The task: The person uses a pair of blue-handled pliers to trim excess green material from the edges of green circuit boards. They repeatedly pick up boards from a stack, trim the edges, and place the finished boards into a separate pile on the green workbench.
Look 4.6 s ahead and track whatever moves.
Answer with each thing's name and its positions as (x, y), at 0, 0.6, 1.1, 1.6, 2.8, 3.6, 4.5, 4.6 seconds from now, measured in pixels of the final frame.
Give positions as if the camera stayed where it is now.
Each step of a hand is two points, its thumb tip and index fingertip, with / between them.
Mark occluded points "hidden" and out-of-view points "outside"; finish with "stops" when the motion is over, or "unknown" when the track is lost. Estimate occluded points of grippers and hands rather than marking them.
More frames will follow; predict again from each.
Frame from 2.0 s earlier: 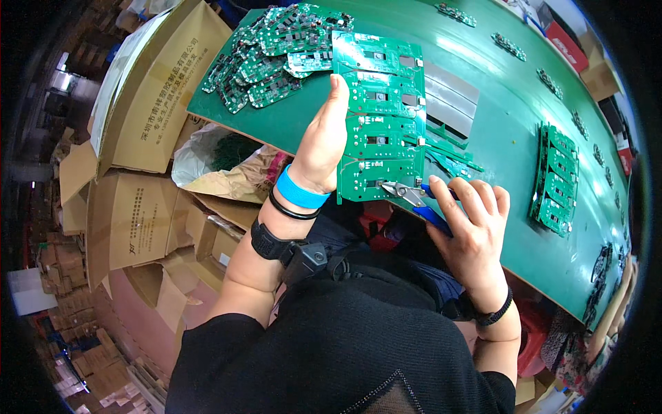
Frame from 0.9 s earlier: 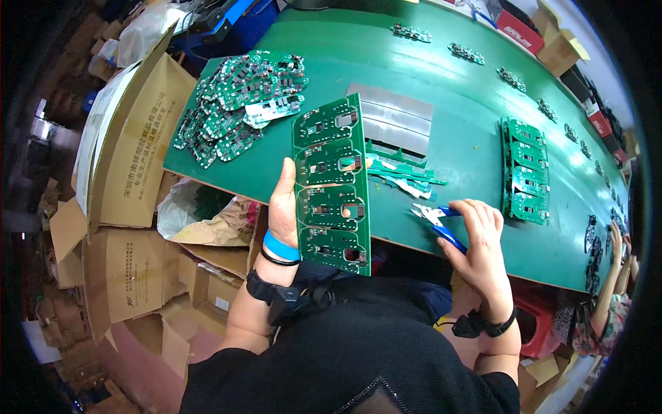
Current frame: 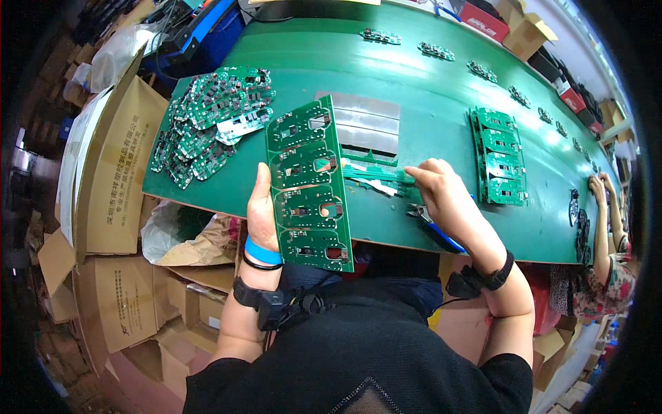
green circuit board panel: (308, 186) (296, 176) (362, 85) (371, 92) (365, 85) (347, 99) (358, 93) (359, 96)
left hand: (263, 159)/(317, 146) (252, 144)/(305, 133) (357, 77)/(362, 61) (368, 86)/(373, 72) (385, 59)/(381, 52) (367, 66)/(366, 66) (344, 88)/(344, 77) (345, 90)/(344, 80)
right hand: (421, 188)/(410, 174) (388, 167)/(392, 165) (381, 173)/(392, 173) (380, 180)/(383, 176) (403, 162)/(395, 143) (423, 176)/(429, 144) (385, 90)/(386, 82) (386, 94)/(388, 84)

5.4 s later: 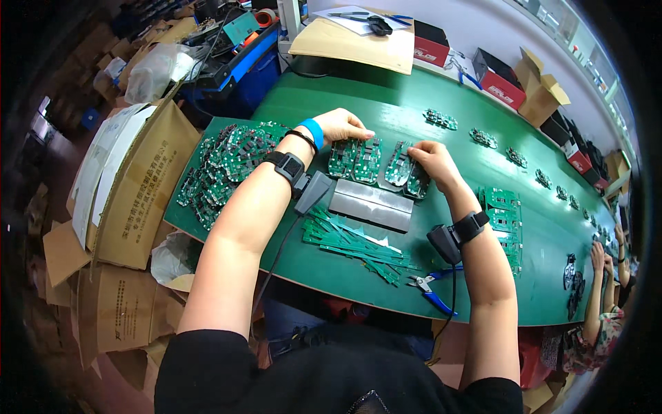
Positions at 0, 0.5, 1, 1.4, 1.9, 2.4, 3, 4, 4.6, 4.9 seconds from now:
small green circuit board: (367, 160) (370, 152) (384, 101) (408, 101) (418, 115) stops
small green circuit board: (342, 158) (343, 155) (360, 123) (391, 122) (357, 99) (369, 108) stops
small green circuit board: (398, 166) (392, 213) (412, 251) (421, 240) (424, 232) (431, 210) (308, 80) (314, 104) stops
small green circuit board: (418, 179) (419, 238) (437, 270) (448, 266) (447, 266) (447, 258) (425, 238) (384, 180) (170, 187) (191, 182)
left hand: (375, 136)/(369, 140) (374, 126)/(366, 127) (375, 92)/(366, 96) (395, 95)/(387, 98) (346, 68)/(351, 83) (418, 118)/(415, 121) (311, 73)/(304, 64) (374, 195)/(383, 173) (193, 168)/(183, 162) (205, 174)/(200, 168)
right hand: (412, 149)/(411, 154) (398, 207)/(399, 194) (416, 236)/(417, 226) (424, 236)/(419, 229) (427, 234)/(423, 228) (438, 218)/(434, 215) (440, 213)/(435, 198) (426, 214)/(438, 187) (496, 219)/(501, 207) (496, 237)/(519, 209)

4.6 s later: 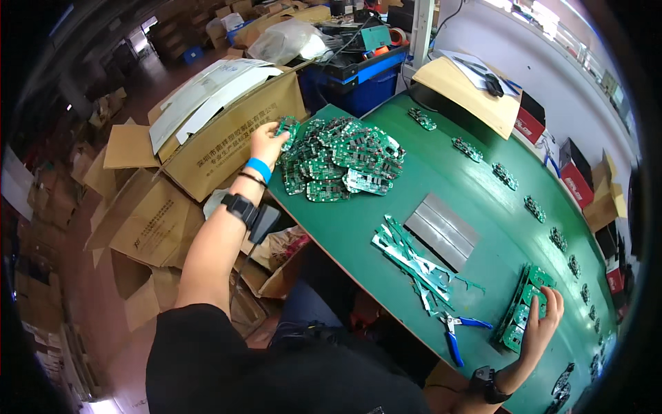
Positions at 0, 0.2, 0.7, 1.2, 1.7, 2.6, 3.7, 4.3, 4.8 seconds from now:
blue-handled pliers: (453, 324) (453, 324) (453, 324) (453, 324) (452, 328) (432, 275) (444, 282) (434, 293) (422, 294)
green circuit board panel: (525, 307) (528, 308) (527, 304) (444, 267) (371, 250) (387, 283) (387, 285) (375, 283) (388, 276)
small green circuit board: (287, 131) (299, 140) (309, 153) stops
left hand: (291, 134)/(282, 124) (297, 145)/(292, 138) (289, 143)/(280, 126) (443, 255)/(463, 255) (356, 219)/(391, 233) (375, 254)/(403, 254) (372, 255)/(402, 259) (354, 238)/(403, 255) (369, 239)/(408, 257)
right hand: (536, 298)/(544, 288) (525, 317)/(555, 299) (509, 315)/(551, 293) (414, 307)/(477, 259) (448, 354)/(477, 325) (432, 302)/(451, 262) (442, 302)/(460, 270) (431, 318)/(451, 285) (420, 316)/(439, 280)

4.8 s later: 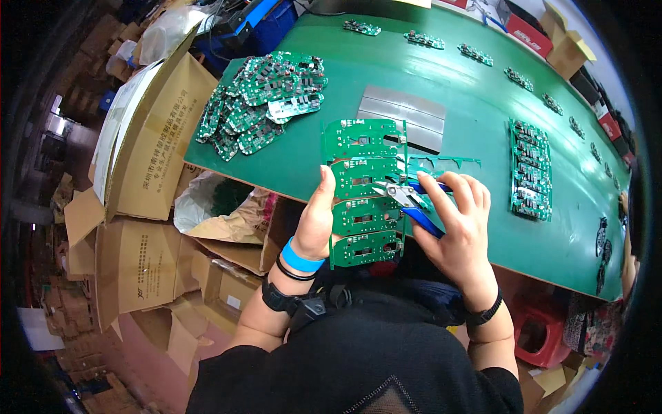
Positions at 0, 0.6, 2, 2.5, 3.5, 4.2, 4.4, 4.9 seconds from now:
blue-handled pliers: (411, 199) (405, 192) (431, 173) (419, 179) (392, 199) (417, 173) (412, 172) (395, 213)
green circuit board panel: (364, 194) (366, 190) (350, 189) (345, 188) (354, 166) (340, 185) (342, 185) (342, 154)
left hand: (320, 163)/(376, 163) (323, 164)/(371, 160) (299, 157)/(359, 154) (295, 156)/(356, 146) (307, 134)/(355, 130) (296, 153)/(349, 142) (298, 152)/(351, 140) (290, 122)/(346, 119)
right hand: (421, 224)/(423, 175) (422, 216)/(419, 170) (443, 203)/(448, 157) (433, 204)/(436, 158) (415, 229)/(403, 174) (427, 198)/(430, 157) (424, 198)/(426, 156) (419, 238)/(412, 184)

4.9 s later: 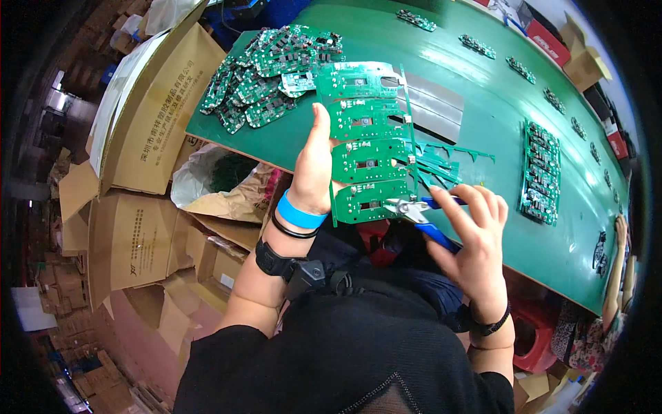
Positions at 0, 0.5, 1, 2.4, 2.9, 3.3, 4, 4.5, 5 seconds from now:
blue-handled pliers: (419, 213) (408, 213) (406, 211) (476, 202) (464, 195) stops
green circuit board panel: (367, 143) (365, 140) (362, 137) (378, 173) (399, 169) (429, 63) (432, 82) (423, 76) (424, 72)
right hand: (437, 238)/(440, 187) (428, 243)/(427, 190) (427, 240)/(422, 191) (478, 224)/(491, 188) (456, 176)/(460, 174) (436, 174)/(436, 172) (453, 155)/(443, 140) (448, 155)/(439, 134) (475, 121)/(482, 100)

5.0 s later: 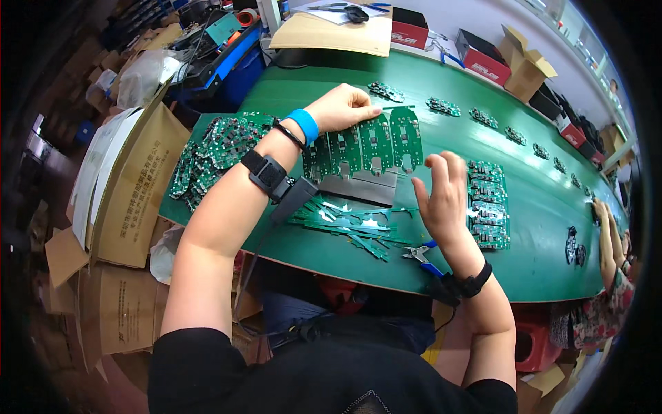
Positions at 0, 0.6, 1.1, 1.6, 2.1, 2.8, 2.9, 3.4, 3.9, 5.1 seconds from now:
green circuit board panel: (364, 144) (426, 130) (397, 133) (356, 143) hidden hidden hidden hidden hidden hidden
small green circuit board: hidden hidden hidden hidden (335, 137) (339, 75) stops
small green circuit board: hidden hidden hidden hidden (319, 141) (335, 98) (338, 101) (298, 81) stops
small green circuit board: hidden hidden hidden hidden (373, 144) (390, 182) (386, 192) (384, 201) (388, 184) (260, 75)
small green circuit board: hidden hidden hidden hidden (396, 154) (414, 200) (410, 211) (407, 216) (407, 206) (399, 208)
left hand: (384, 114)/(366, 124) (320, 151)/(321, 144) (307, 187)/(306, 179) (349, 134)/(338, 118) (355, 125)/(340, 124) (334, 74)/(322, 78) (339, 74)/(325, 77) (281, 64)/(277, 78) (408, 152)/(409, 133) (243, 70)/(237, 74)
right hand: (416, 182)/(419, 163) (453, 143)/(455, 134) (424, 133)/(420, 131) (374, 135)/(380, 129) (376, 123)/(382, 125) (399, 158)/(400, 158) (395, 172)/(396, 170) (392, 181)/(392, 180) (406, 167)/(402, 163) (382, 169)/(385, 167)

